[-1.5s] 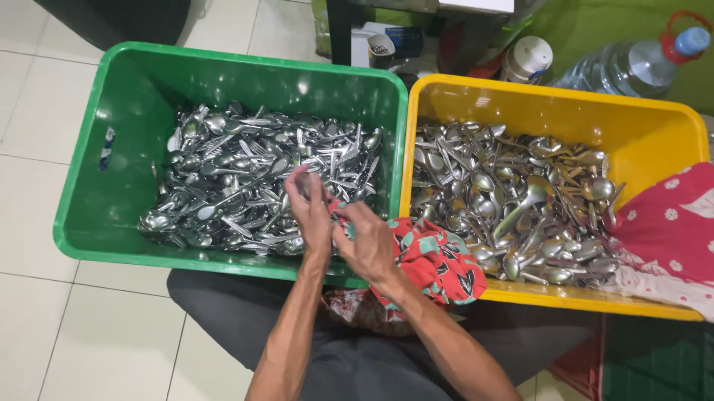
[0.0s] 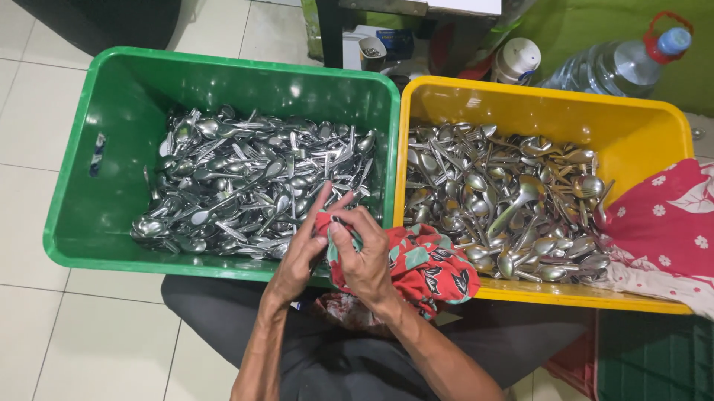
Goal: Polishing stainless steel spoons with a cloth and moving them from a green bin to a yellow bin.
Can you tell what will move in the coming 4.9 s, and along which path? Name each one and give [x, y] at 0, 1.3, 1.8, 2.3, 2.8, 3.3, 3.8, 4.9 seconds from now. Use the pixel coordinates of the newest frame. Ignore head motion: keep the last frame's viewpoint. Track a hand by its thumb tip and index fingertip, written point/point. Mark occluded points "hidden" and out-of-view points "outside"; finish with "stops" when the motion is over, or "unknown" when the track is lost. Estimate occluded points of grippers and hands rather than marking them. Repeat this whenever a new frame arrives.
red patterned cloth: [415, 265] [414, 265] [413, 261] [411, 259] [415, 261] [382, 247] [403, 250] [409, 255]
stainless steel spoon: hidden hidden hidden hidden hidden [258, 204] [291, 216] [295, 212]
left hand: [327, 236]/[330, 182] [352, 172]/[338, 151] [284, 187]/[281, 185] [280, 180]/[278, 183] [256, 177]/[256, 173] [257, 210]/[255, 214] [291, 220]/[293, 222] [268, 219]/[269, 222]
right hand: [334, 225]/[324, 216] [323, 267]/[324, 269] [323, 250]/[321, 243] [318, 246]/[318, 239] [322, 243]/[321, 236] [382, 185]/[377, 175] [308, 215]/[312, 214] [319, 208]/[318, 194]

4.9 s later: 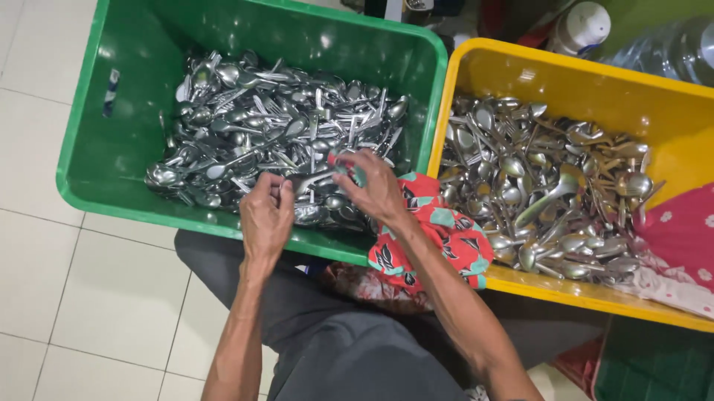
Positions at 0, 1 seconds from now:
stainless steel spoon: [312, 180] [341, 123]
left hand: [284, 186]/[285, 189] [369, 213]/[367, 218]
right hand: [338, 178]/[338, 162] [349, 162]/[349, 157]

